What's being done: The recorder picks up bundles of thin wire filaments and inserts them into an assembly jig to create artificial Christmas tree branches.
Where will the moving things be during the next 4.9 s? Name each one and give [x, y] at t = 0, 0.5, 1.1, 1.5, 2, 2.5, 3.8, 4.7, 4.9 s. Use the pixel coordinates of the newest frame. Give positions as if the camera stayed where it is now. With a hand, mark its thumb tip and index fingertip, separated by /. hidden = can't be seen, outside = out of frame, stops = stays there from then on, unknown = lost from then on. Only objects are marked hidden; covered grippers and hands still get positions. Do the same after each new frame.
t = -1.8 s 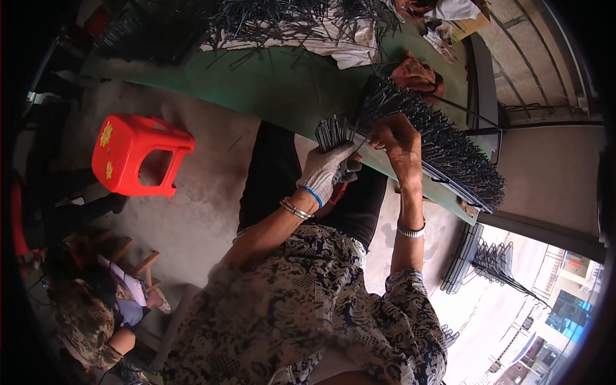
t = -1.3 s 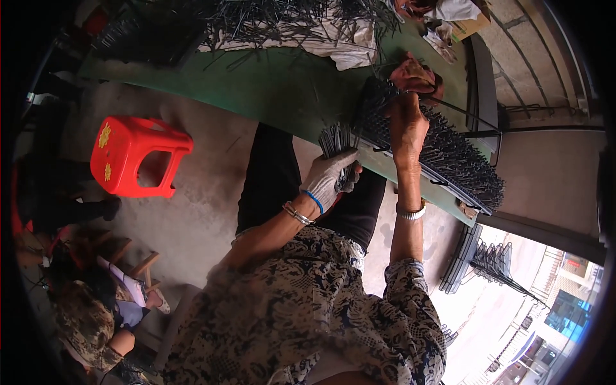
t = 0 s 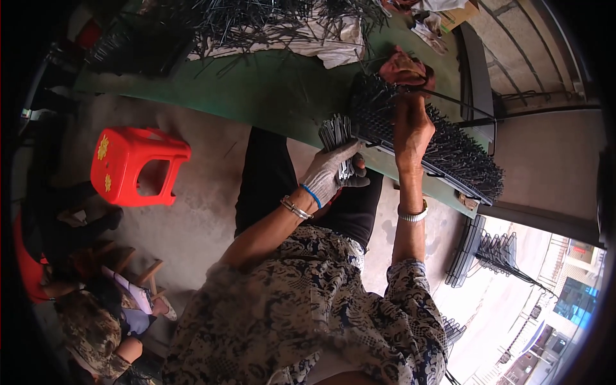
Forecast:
bundle of thin dark metal wires: [338, 138] [342, 139] [344, 137] [340, 137] [336, 138] [330, 137] [327, 137] [333, 134] [325, 131]
left hand: [355, 144]/[360, 147] [359, 146]/[363, 151] [357, 140]/[361, 148] [354, 142]/[359, 147] [354, 141]/[359, 144] [349, 138]/[352, 141] [347, 141]/[352, 143] stops
right hand: [401, 101]/[403, 98] [381, 118]/[381, 116] [409, 104]/[411, 101] [388, 106]/[389, 103] [367, 131]/[364, 130] [388, 115]/[390, 116] [390, 109]/[390, 108] [389, 95]/[391, 92] [377, 95]/[378, 89]

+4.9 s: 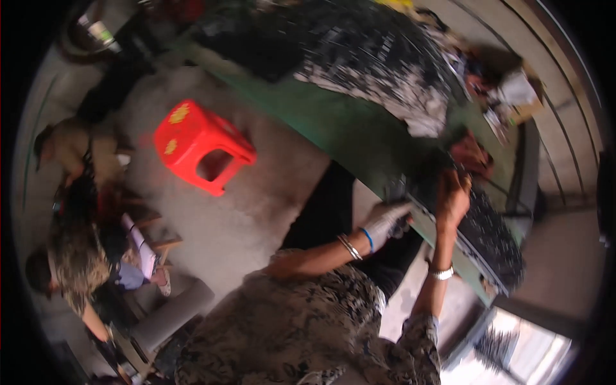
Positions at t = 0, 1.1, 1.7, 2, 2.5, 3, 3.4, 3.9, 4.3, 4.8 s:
bundle of thin dark metal wires: [397, 193] [388, 185] [402, 194] [392, 202] [399, 213] [409, 214] stops
left hand: [409, 204]/[411, 209] [401, 183]/[401, 200] [413, 198]/[410, 209] [404, 212]/[403, 217] [410, 220]/[411, 225] [416, 227]/[415, 232] stops
right hand: [445, 176]/[448, 171] [441, 188]/[442, 187] [453, 201]/[450, 207] [468, 206]/[465, 206] [473, 199]/[473, 197] [464, 189]/[465, 187] [456, 187]/[459, 184] [443, 217]/[440, 217] [475, 198]/[476, 195] [459, 193]/[460, 191]

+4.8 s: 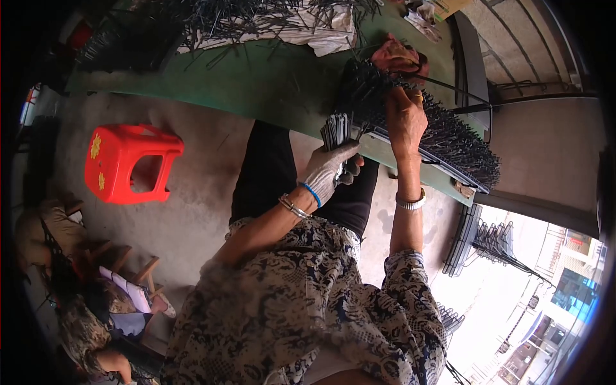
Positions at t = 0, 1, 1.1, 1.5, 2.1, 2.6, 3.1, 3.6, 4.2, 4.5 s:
right hand: [392, 95]/[393, 93] [418, 103]/[418, 103] [413, 100]/[413, 101] [395, 97]/[399, 98] [391, 103]/[392, 95] [396, 99]/[397, 93] [394, 98]/[396, 93] [390, 97]/[399, 96] [415, 119]/[413, 117] [422, 109]/[422, 106]

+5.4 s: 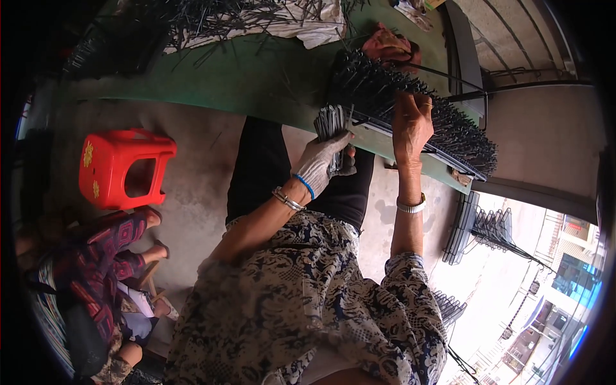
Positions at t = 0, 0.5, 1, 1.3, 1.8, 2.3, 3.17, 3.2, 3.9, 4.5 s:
bundle of thin dark metal wires: [332, 128] [330, 130] [330, 130] [328, 130] [325, 131] [322, 104] [312, 95] [311, 95] [303, 103] [337, 131]
left hand: [348, 135]/[351, 139] [346, 135]/[351, 138] [344, 135]/[352, 141] [346, 138]/[351, 141] [342, 136]/[347, 139] [340, 111]/[341, 115] [328, 97]/[325, 108] [329, 98]/[326, 108] [318, 106]/[321, 114] [356, 140]/[358, 145]
right hand: [401, 100]/[401, 94] [389, 96]/[396, 98] [388, 93]/[393, 91] [387, 91]/[390, 89] [387, 86]/[397, 76] [385, 85]/[400, 54] [387, 91]/[398, 52] [386, 91]/[398, 51] [387, 93]/[396, 52] [380, 126]/[379, 125]

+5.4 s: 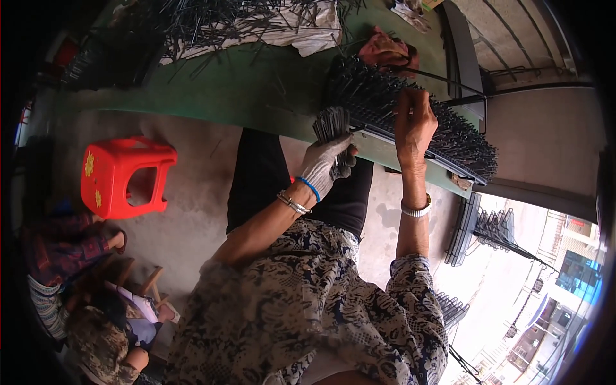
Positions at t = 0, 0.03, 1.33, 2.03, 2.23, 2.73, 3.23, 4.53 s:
bundle of thin dark metal wires: [333, 130] [333, 130] [338, 141] [336, 141] [337, 141] [338, 139] [337, 140] [336, 143]
left hand: [349, 135]/[351, 140] [349, 136]/[351, 141] [355, 149]/[359, 151] [352, 148]/[355, 155] [354, 148]/[356, 154] [354, 149]/[356, 153] [350, 145]/[355, 148] [351, 150]/[355, 155]
right hand: [406, 94]/[406, 93] [405, 93]/[405, 92] [369, 131]/[367, 131] [409, 102]/[414, 102] [407, 104]/[411, 103] [383, 121]/[382, 117] [409, 110]/[410, 109] [407, 108]/[406, 105]

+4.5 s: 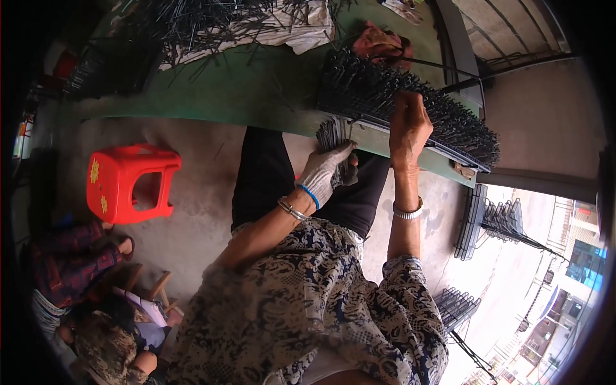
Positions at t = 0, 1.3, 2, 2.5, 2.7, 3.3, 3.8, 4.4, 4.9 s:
right hand: [403, 98]/[402, 95] [411, 105]/[411, 102] [373, 127]/[371, 127] [413, 110]/[413, 110] [410, 101]/[410, 98] [397, 100]/[396, 98] [367, 127]/[364, 127] [368, 133]/[367, 133] [412, 115]/[412, 113]

